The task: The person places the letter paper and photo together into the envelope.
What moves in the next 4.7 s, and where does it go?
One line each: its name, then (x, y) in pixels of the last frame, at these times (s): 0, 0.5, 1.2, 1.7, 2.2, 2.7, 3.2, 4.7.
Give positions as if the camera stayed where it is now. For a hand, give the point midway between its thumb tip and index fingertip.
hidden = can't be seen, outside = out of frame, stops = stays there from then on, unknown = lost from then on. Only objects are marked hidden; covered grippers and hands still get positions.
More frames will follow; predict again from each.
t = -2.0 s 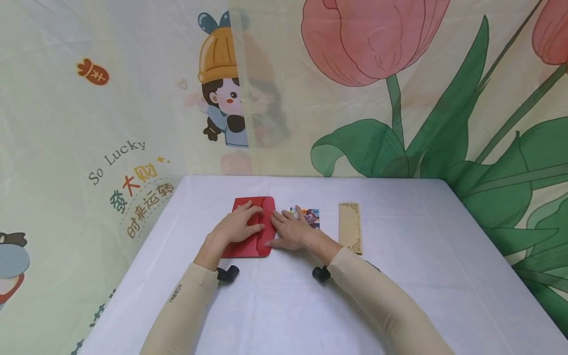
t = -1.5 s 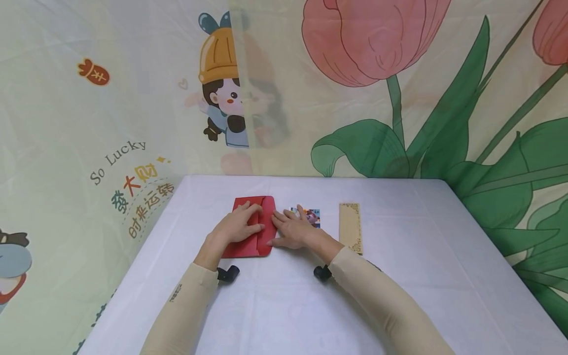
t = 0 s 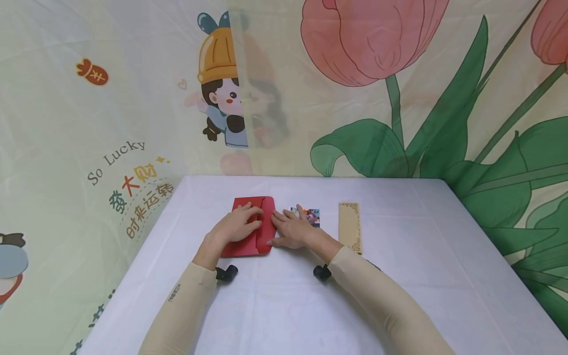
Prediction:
left hand: (259, 219) (261, 225) (258, 231) stops

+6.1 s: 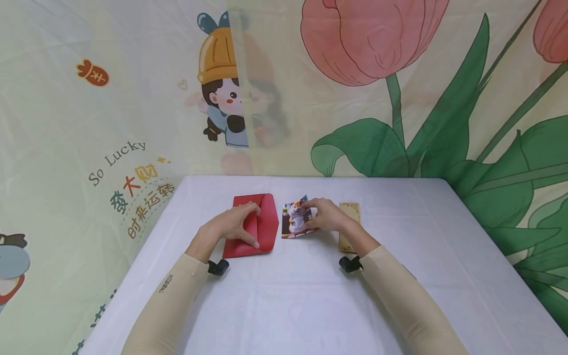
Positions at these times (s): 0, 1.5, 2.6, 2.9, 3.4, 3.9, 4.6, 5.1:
colorful photo: (299, 218) (288, 204) (275, 210) (272, 212) (269, 216) (265, 219) (262, 221) (262, 222)
right hand: (301, 216) (294, 200) (280, 206) (278, 209) (273, 213) (266, 215) (261, 219) (259, 222)

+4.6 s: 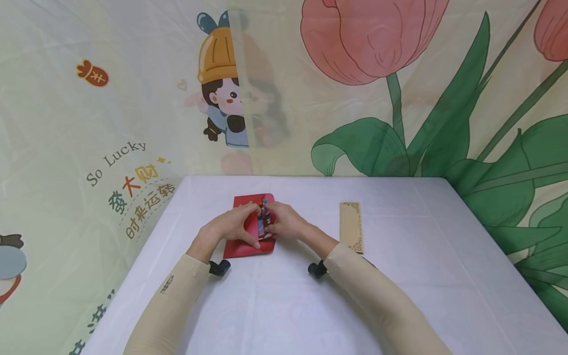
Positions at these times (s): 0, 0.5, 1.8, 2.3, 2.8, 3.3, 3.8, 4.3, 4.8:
right hand: (261, 219) (259, 222) (256, 223) (253, 224) (257, 218) (256, 219) (266, 213) (274, 211) (282, 210)

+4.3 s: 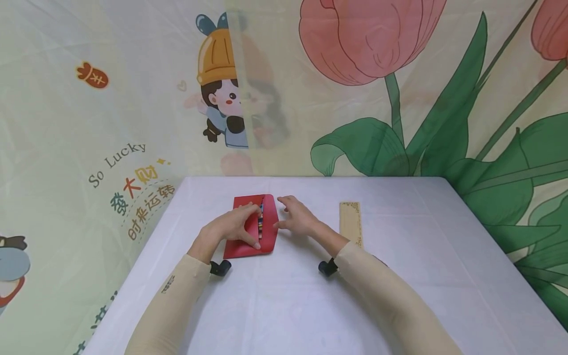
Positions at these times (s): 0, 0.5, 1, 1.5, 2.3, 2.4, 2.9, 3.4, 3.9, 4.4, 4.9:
right hand: (274, 211) (282, 210) (293, 206) (303, 202) (321, 201) (323, 202) (333, 203) (341, 206) (347, 207) (349, 209) (349, 211)

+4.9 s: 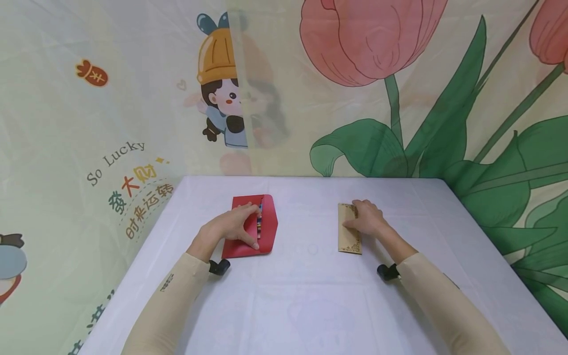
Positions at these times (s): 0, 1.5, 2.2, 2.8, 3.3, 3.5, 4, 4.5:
folded tan letter paper: (350, 229) (350, 227) (350, 225) (349, 226) (350, 225) (347, 222) (330, 215) (326, 214)
right hand: (348, 212) (349, 210) (348, 210) (344, 219) (342, 219) (338, 213) (335, 207) (331, 206)

